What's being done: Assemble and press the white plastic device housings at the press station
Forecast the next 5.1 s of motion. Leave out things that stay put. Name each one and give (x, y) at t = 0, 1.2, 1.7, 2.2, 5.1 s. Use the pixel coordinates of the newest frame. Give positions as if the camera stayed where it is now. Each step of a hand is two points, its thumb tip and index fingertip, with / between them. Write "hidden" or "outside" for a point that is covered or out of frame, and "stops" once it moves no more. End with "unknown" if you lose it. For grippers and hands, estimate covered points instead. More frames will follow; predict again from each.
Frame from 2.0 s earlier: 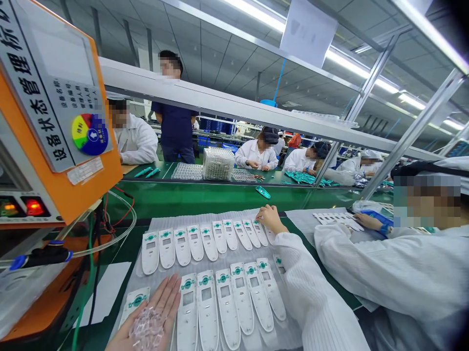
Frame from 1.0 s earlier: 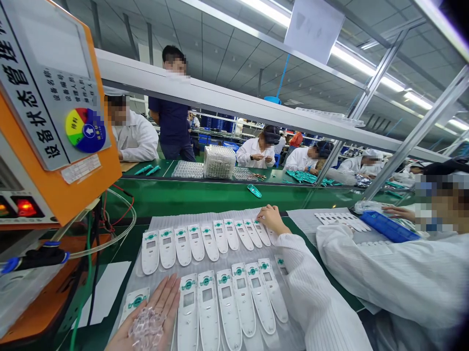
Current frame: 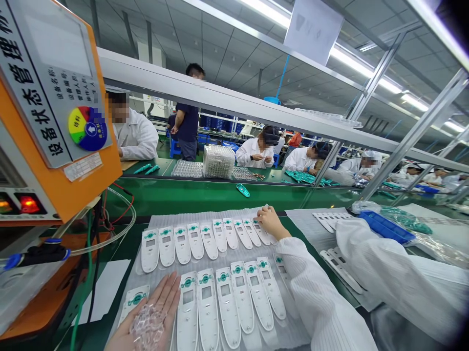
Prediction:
handful of small clear plastic parts: (148, 326) outside (136, 350) (134, 347) hidden
left hand: (146, 305)/(164, 279) (148, 305)/(151, 291) unknown
right hand: (255, 223)/(257, 220) (137, 330)/(141, 328) unknown

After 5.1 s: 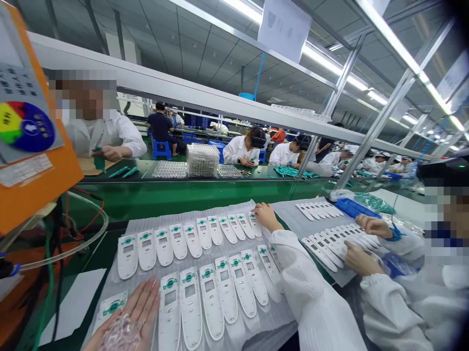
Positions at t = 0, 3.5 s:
right hand: (252, 214)/(254, 211) (280, 240)/(276, 240)

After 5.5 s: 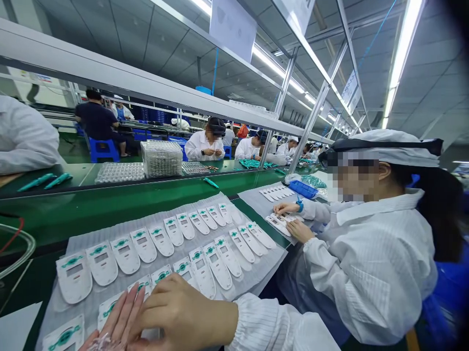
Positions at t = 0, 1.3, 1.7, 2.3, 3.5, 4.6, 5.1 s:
right hand: outside/(132, 337) (241, 226)/(244, 225) (241, 226)/(244, 227) (246, 224)/(241, 225) outside (233, 233)/(234, 234) (235, 232)/(233, 236)

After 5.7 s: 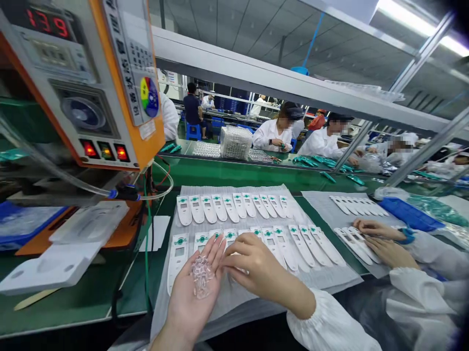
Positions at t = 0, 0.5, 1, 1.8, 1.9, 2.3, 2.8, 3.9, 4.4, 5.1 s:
handful of small clear plastic parts: (202, 276) (199, 279) (200, 271) (199, 267) (198, 267) (199, 269) (197, 269) (204, 274) (196, 285) (197, 287)
right hand: (224, 269)/(219, 269) (202, 288)/(205, 283) (213, 268)/(215, 260) (216, 263)/(222, 260) (218, 262)/(224, 257) (229, 251)/(229, 250) (280, 223)/(278, 224) (256, 237)/(250, 236) (201, 282)/(200, 284) (206, 281)/(200, 288)

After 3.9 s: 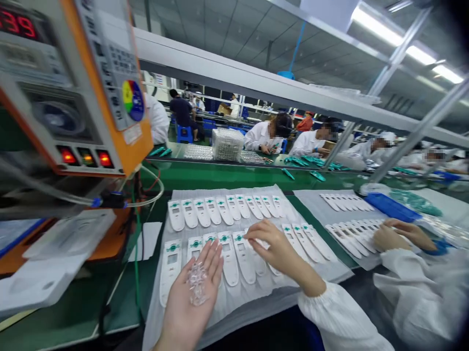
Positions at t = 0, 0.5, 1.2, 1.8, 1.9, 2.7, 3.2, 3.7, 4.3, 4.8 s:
handful of small clear plastic parts: (196, 283) (188, 295) (189, 297) (184, 289) (185, 289) (181, 288) (181, 287) (185, 290) (185, 294) (185, 299)
left hand: (195, 261)/(206, 244) (189, 267)/(199, 252) (187, 268)/(200, 251) (186, 266)/(196, 248) (186, 267)/(196, 249) (182, 265)/(194, 246) (182, 265)/(193, 246) (182, 270)/(193, 252) (186, 266)/(197, 254) (189, 270)/(199, 250)
right hand: (248, 239)/(242, 239) (193, 292)/(191, 294) (198, 290)/(192, 298) (252, 233)/(253, 235) (261, 231)/(261, 231) (258, 225)/(255, 227) (260, 228)/(258, 231) (262, 231)/(257, 233) (241, 249)/(236, 251) (192, 288)/(188, 283)

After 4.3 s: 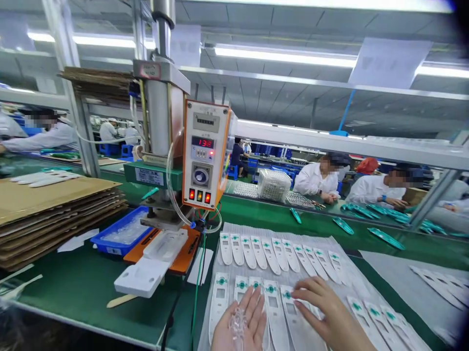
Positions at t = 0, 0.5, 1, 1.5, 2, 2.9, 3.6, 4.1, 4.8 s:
right hand: (298, 301)/(291, 300) (249, 322)/(246, 314) (271, 301)/(270, 299) (305, 282)/(305, 283) (304, 279)/(305, 285) (305, 284)/(297, 283) (260, 316)/(257, 315) (295, 283)/(293, 285) (288, 280)/(292, 288)

